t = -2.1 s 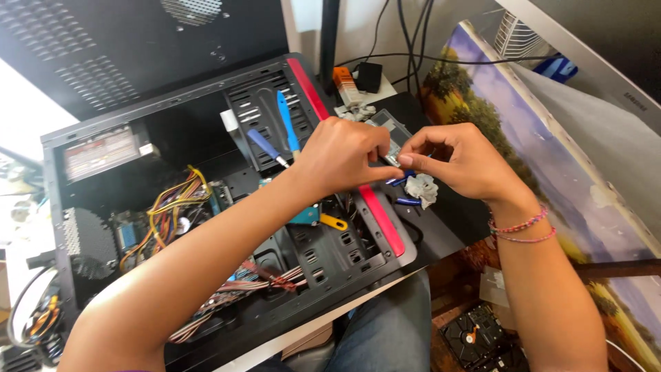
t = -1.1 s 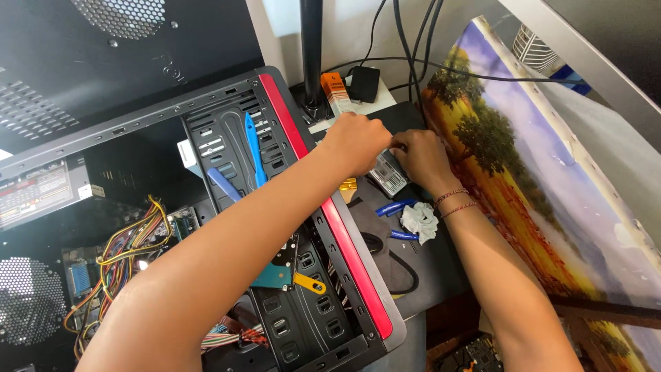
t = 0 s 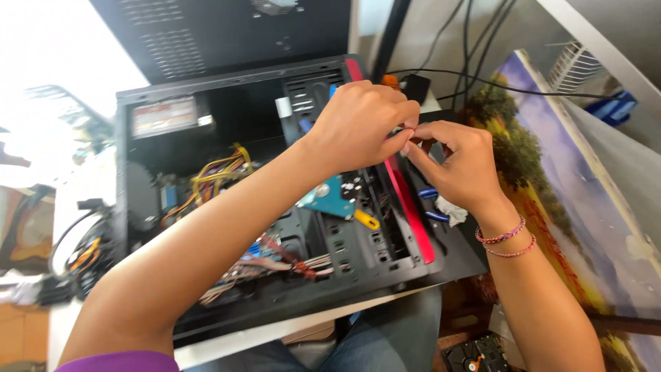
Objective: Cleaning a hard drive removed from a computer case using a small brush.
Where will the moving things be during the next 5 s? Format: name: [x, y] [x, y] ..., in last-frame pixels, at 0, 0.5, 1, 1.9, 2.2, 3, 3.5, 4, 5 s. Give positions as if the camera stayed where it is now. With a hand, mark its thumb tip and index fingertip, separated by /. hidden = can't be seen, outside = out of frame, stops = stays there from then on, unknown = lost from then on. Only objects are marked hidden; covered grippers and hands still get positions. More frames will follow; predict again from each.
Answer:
hard drive with teal circuit board: [333, 195] [337, 193] [330, 189] [321, 216] [319, 209] [292, 231] [277, 246] stops
small yellow-handled brush: [365, 218] [365, 218] [365, 218] [365, 218] [365, 218] [365, 218] [365, 218] [338, 195] [341, 195]
left hand: [407, 135]/[402, 123] [312, 187]/[306, 179] [288, 199]/[286, 191] [298, 262]/[317, 197] [299, 248]/[312, 187] [269, 277]/[264, 224] [257, 291]/[236, 225] [258, 295]/[228, 233] [259, 301]/[226, 238]
right hand: [407, 146]/[410, 134] [332, 214]/[342, 193] [318, 225]/[341, 193] [316, 254]/[330, 213] [312, 248]/[328, 207] [286, 276]/[277, 222] [340, 210]/[346, 191] [348, 210]/[354, 206] [347, 216]/[362, 207]

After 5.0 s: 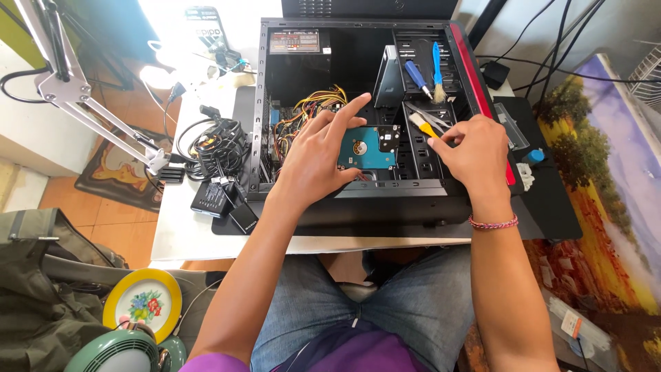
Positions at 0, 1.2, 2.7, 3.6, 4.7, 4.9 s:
small yellow-handled brush: [427, 128] [445, 109] [427, 150] [423, 163] [398, 208] [390, 219]
left hand: [356, 174]/[364, 94] [362, 175]/[363, 100] [360, 177]/[361, 99] [366, 181]/[368, 112] [361, 177]/[334, 86] [360, 178]/[335, 85]
right hand: [431, 142]/[446, 138] [445, 110]/[454, 108] [401, 141]/[406, 112] [404, 144]/[409, 116] [405, 151]/[387, 142] [396, 157]/[380, 148]

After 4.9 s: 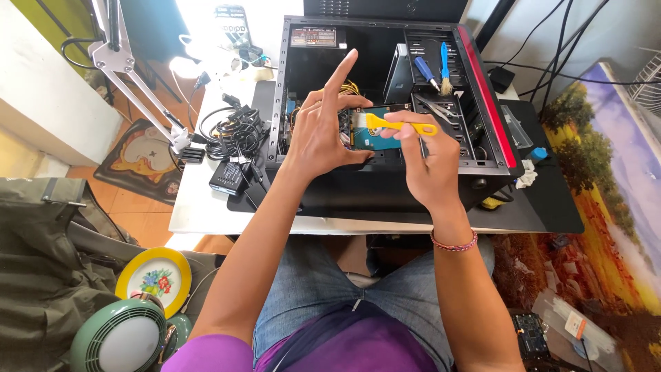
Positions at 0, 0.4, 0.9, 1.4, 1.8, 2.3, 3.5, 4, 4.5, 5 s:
small yellow-handled brush: [396, 125] [410, 116] [394, 123] [435, 109] [414, 110] [425, 120] [435, 125] [433, 122] [431, 118] [433, 113]
right hand: [404, 125]/[390, 118] [423, 117]/[407, 111] [404, 125]/[392, 114] [449, 110]/[434, 107] [424, 102]/[411, 105] [444, 111]/[425, 114] [451, 119]/[434, 117] [443, 121]/[431, 114] [442, 118]/[431, 108] [442, 114]/[432, 103]

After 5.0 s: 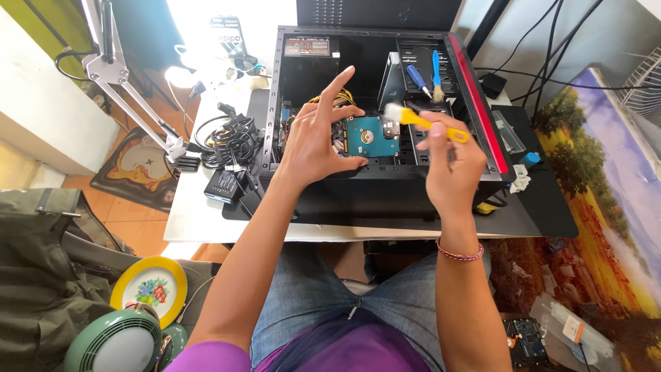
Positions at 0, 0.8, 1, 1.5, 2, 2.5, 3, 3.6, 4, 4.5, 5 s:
small yellow-handled brush: [427, 124] [430, 127] [438, 125] [443, 131] [445, 130] [444, 130] [442, 131] [435, 135] [442, 134] [408, 109] [404, 117]
left hand: [363, 162]/[347, 70] [364, 163]/[350, 74] [364, 162]/[350, 74] [364, 161]/[350, 75] [364, 162]/[353, 80] [364, 161]/[353, 82] [364, 161]/[352, 81] [364, 162]/[354, 82] [364, 160]/[355, 82] [365, 159]/[354, 81] [362, 156]/[358, 76]
right hand: [435, 125]/[425, 115] [445, 124]/[432, 119] [454, 121]/[439, 118] [459, 124]/[443, 124] [459, 124]/[445, 122] [460, 123]/[444, 121] [456, 124]/[442, 123] [451, 129]/[436, 129] [456, 128]/[442, 127] [386, 152]/[390, 108] [378, 155]/[385, 101]

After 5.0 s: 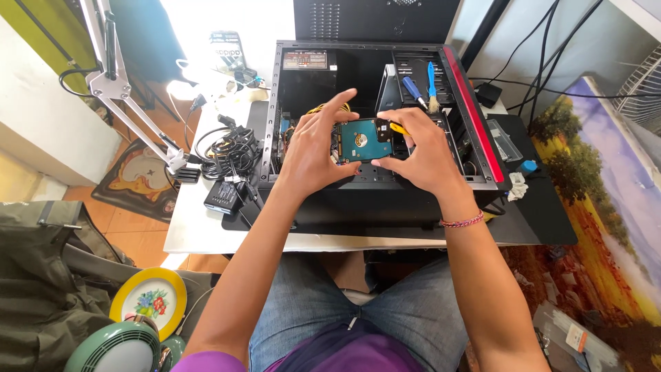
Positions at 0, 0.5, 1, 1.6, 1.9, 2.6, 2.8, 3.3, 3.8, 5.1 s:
small yellow-handled brush: [399, 128] [388, 131] [426, 115] [402, 131] [406, 131] [406, 135] [415, 129] [420, 128] [414, 130] [413, 133]
left hand: [357, 167]/[351, 90] [369, 167]/[372, 91] [360, 169]/[366, 91] [363, 169]/[361, 88] [359, 170]/[360, 88] [360, 171]/[360, 89] [361, 172]/[360, 90] [358, 170]/[368, 123] [361, 171]/[366, 111] [360, 171]/[364, 96]
right hand: [373, 165]/[379, 113] [370, 164]/[375, 115] [412, 114]/[398, 101] [393, 127]/[390, 122] [401, 127]/[396, 121] [399, 132]/[391, 128] [411, 124]/[402, 121] [416, 123]/[406, 120] [409, 123]/[402, 120] [407, 127]/[404, 119]

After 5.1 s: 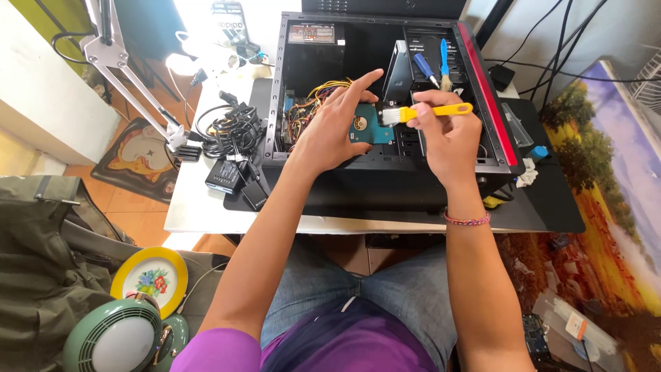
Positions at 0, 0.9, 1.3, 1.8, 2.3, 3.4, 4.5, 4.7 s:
small yellow-handled brush: [427, 112] [432, 117] [438, 114] [440, 115] [441, 112] [428, 110] [433, 106] [425, 111]
right hand: [421, 105]/[418, 96] [426, 110]/[421, 104] [433, 105]/[429, 98] [435, 106]/[430, 97] [437, 102]/[434, 92] [423, 102]/[420, 95] [430, 98]/[426, 90] [422, 102]/[418, 92]

